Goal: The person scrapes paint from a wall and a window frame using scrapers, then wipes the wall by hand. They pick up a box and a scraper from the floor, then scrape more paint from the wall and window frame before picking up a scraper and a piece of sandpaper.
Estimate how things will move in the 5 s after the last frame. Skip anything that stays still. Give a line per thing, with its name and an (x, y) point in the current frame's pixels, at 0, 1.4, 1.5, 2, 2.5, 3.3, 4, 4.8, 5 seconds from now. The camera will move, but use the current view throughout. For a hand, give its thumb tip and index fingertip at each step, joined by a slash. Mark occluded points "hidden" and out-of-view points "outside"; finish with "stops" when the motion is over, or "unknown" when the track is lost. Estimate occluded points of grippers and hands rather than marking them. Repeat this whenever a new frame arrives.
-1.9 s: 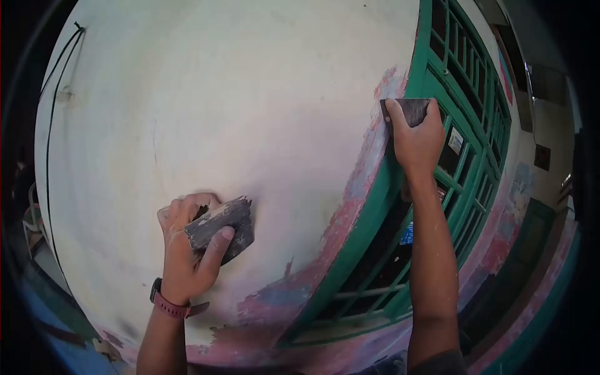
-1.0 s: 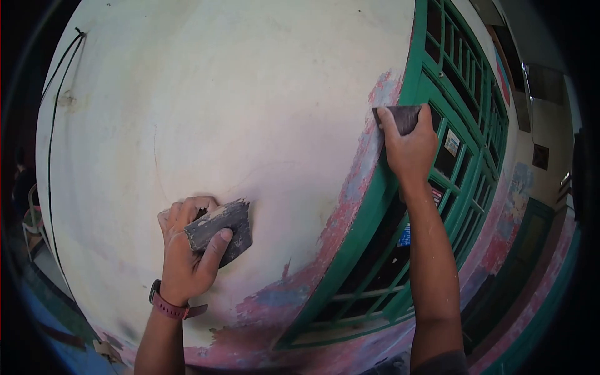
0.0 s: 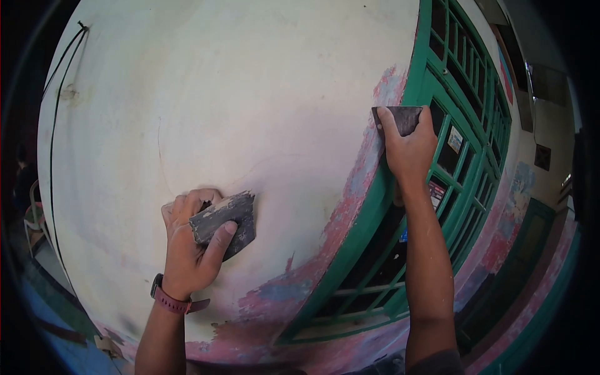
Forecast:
dark metal paint scraper: (401, 119) (395, 119) (394, 115) (399, 117) (395, 123) (401, 132) (400, 130) (397, 134) (396, 137)
right hand: (380, 113)/(404, 124) (375, 114)/(392, 113) (374, 107)/(395, 105) (373, 102)/(401, 112) (370, 114)/(397, 121) (383, 121)/(404, 125) (380, 119)/(403, 124) (378, 123)/(401, 127) (377, 125)/(399, 131)

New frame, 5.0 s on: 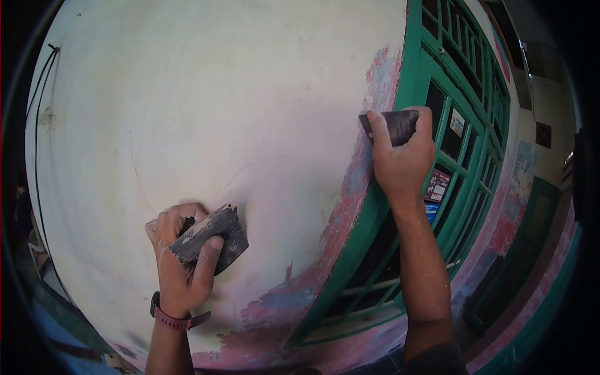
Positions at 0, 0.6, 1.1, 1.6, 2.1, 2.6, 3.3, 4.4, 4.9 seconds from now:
dark metal paint scraper: (396, 126) (401, 120) (404, 117) (402, 125) (404, 104) (397, 112) (389, 128) outside outside
left hand: (219, 241)/(211, 227) (218, 243)/(212, 228) (217, 243)/(210, 226) (217, 244)/(208, 227) (219, 244)/(210, 227) (215, 245)/(210, 226) (217, 244)/(210, 228) (214, 235)/(215, 220) (212, 228)/(210, 214)
right hand: (372, 113)/(398, 118) (377, 109)/(404, 112) (383, 104)/(409, 107) (380, 111)/(407, 115) (381, 94)/(409, 100) (374, 103)/(403, 107) (368, 114)/(391, 119) (299, 366)/(304, 366) (333, 374)/outside

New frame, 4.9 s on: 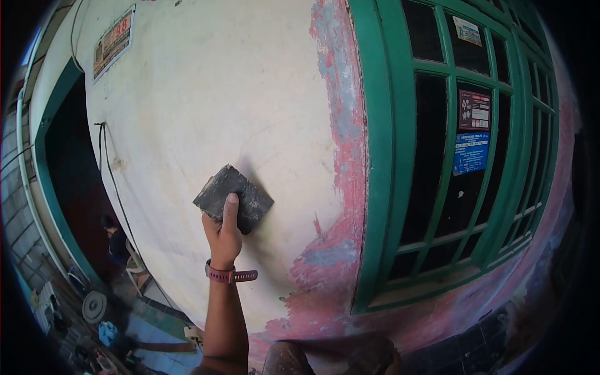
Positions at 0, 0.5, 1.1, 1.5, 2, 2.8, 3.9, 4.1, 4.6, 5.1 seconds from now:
dark metal paint scraper: (384, 358) (375, 364) (369, 370) (344, 363) (365, 338) (346, 20) (337, 26) (339, 43) (346, 47) (339, 38)
right hand: (382, 342)/(380, 345) (388, 345)/(380, 350) (388, 358)/(375, 360) (354, 350)/(346, 356) (375, 316)/(367, 322) (326, 21)/(353, 19) (314, 36)/(340, 22) (315, 49)/(342, 33) (320, 52)/(348, 38) (315, 44)/(341, 30)

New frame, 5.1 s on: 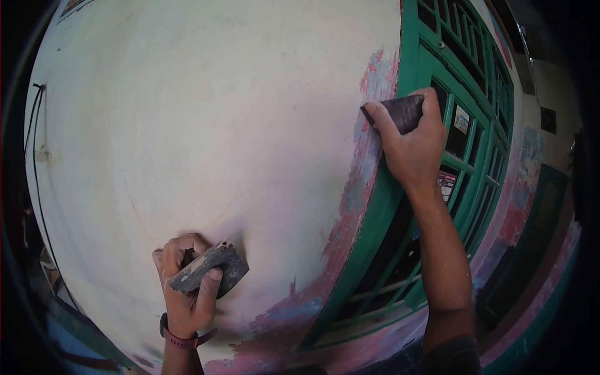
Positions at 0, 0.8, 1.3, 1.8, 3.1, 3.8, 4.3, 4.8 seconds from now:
dark metal paint scraper: (400, 112) (400, 90) (394, 112) (397, 111) (392, 115) (397, 88) (401, 66) (401, 80)
right hand: (372, 105)/(404, 104) (371, 88)/(407, 88) (366, 107)/(401, 102) (366, 102)/(402, 103) (363, 99)/(401, 101) (367, 82)/(402, 82) (372, 59)/(406, 63) (371, 75)/(404, 79)

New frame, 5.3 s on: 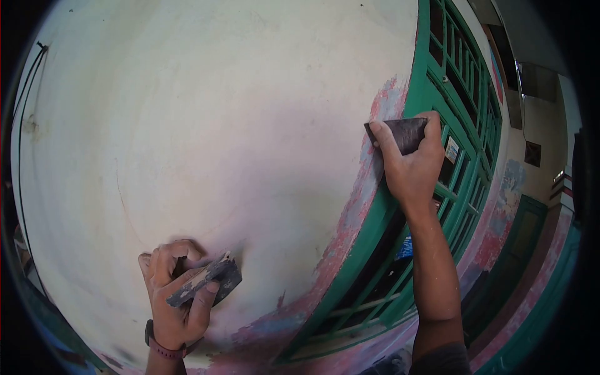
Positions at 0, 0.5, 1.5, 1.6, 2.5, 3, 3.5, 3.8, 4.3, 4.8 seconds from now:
dark metal paint scraper: (402, 134) (406, 119) (400, 150) (391, 173) (392, 167) (396, 171) (375, 211) (305, 325) outside outside
folded gray sandpaper: (208, 280) (208, 281) (207, 280) (206, 280) (207, 280) (207, 280) (207, 279) (204, 274) (275, 101) (359, 212)
left hand: (216, 287)/(211, 267) (217, 285)/(211, 266) (216, 284)/(212, 265) (214, 283)/(209, 264) (219, 286)/(210, 270) (216, 284)/(211, 266) (217, 279)/(203, 264) (206, 273)/(203, 254) (276, 103)/(295, 47) (330, 217)/(377, 188)
right hand: (376, 118)/(408, 123) (380, 113)/(409, 119) (371, 145)/(405, 147) (363, 158)/(397, 158) (362, 159)/(395, 162) (366, 166)/(398, 168) (348, 201)/(377, 205) (287, 329)/(309, 321) outside outside

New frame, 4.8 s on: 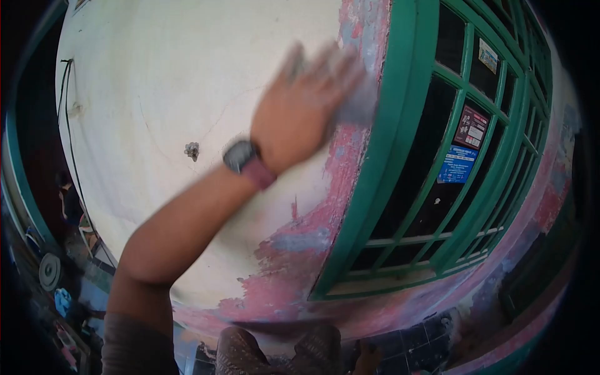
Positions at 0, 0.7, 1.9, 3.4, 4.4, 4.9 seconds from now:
dark metal paint scraper: (357, 351) (348, 344) hidden outside outside outside
folded gray sandpaper: (356, 98) (282, 121) (272, 160) (279, 315) (344, 319) (392, 308)
left hand: (328, 109)/(367, 67) (262, 140)/(278, 79) (261, 181)/(281, 138) (277, 318)/(279, 316) (341, 321)/(348, 320) (393, 310)/(393, 311)
right hand: (362, 341)/(359, 351) (356, 331)/(355, 336) outside outside outside outside

